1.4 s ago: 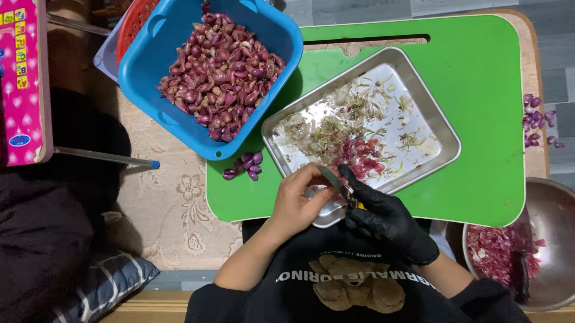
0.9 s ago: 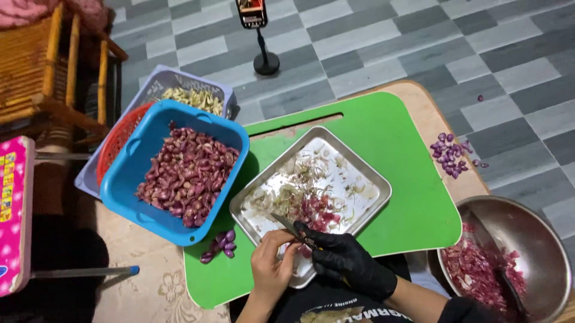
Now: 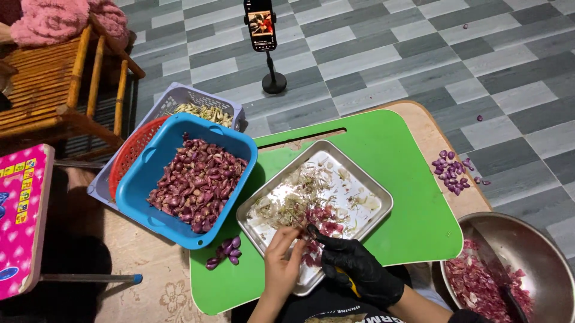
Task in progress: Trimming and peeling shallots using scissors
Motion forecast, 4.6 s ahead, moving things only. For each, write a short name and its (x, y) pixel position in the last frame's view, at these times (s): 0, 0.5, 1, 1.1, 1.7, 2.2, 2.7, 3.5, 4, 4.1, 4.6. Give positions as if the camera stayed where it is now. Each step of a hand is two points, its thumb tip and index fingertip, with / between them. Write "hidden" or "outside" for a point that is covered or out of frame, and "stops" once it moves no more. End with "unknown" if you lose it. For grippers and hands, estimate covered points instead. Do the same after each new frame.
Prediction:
yellow-handled cutting tool: (331, 258) (332, 261) (341, 237) (340, 239) (334, 251) (333, 253) (332, 256) (315, 248) (322, 259) (323, 259) (328, 261)
small purple shallot: (304, 234) (303, 239) (289, 230) (288, 230) (298, 234) (297, 234) (292, 234) (301, 243) stops
left hand: (306, 242)/(306, 230) (308, 244)/(306, 237) (292, 236)/(292, 220) (291, 235)/(288, 223) (300, 239)/(301, 226) (300, 239)/(296, 223) (293, 239)/(288, 228) (305, 245)/(298, 235) (303, 242)/(299, 230) (304, 243)/(299, 231) (309, 246)/(302, 232)
right hand: (326, 254)/(310, 232) (324, 256)/(309, 239) (344, 237)/(327, 211) (342, 236)/(326, 210) (331, 246)/(314, 223) (332, 250)/(312, 226) (328, 250)/(315, 231) (319, 259)/(308, 238) (322, 257)/(306, 235) (323, 255)/(309, 235) (325, 252)/(311, 239)

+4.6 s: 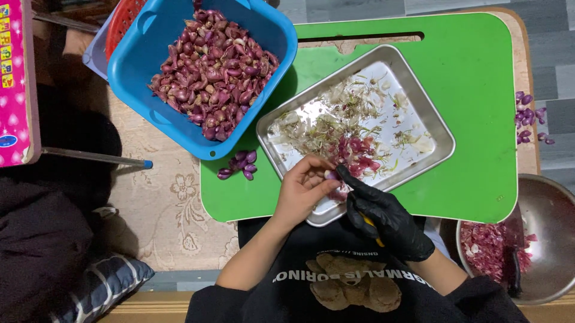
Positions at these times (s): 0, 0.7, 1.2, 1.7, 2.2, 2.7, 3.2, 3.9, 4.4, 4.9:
small purple shallot: (332, 176) (335, 181) (332, 180) (334, 182) (336, 184) (335, 184) (334, 183) (333, 179) (332, 180) (322, 170)
left hand: (338, 183)/(332, 165) (341, 189)/(331, 174) (339, 187)/(328, 172) (339, 188)/(331, 173) (341, 191)/(333, 176) (339, 192)/(333, 176) (336, 190)/(331, 177) (334, 187)/(333, 171) (333, 185)/(330, 169) (321, 177)/(320, 162)
right hand: (355, 195)/(341, 176) (357, 200)/(341, 178) (360, 196)/(338, 187) (358, 200)/(338, 183) (358, 206)/(338, 182) (359, 204)/(338, 181) (357, 204)/(339, 187) (355, 208)/(342, 175) (353, 205)/(343, 180) (359, 201)/(351, 158)

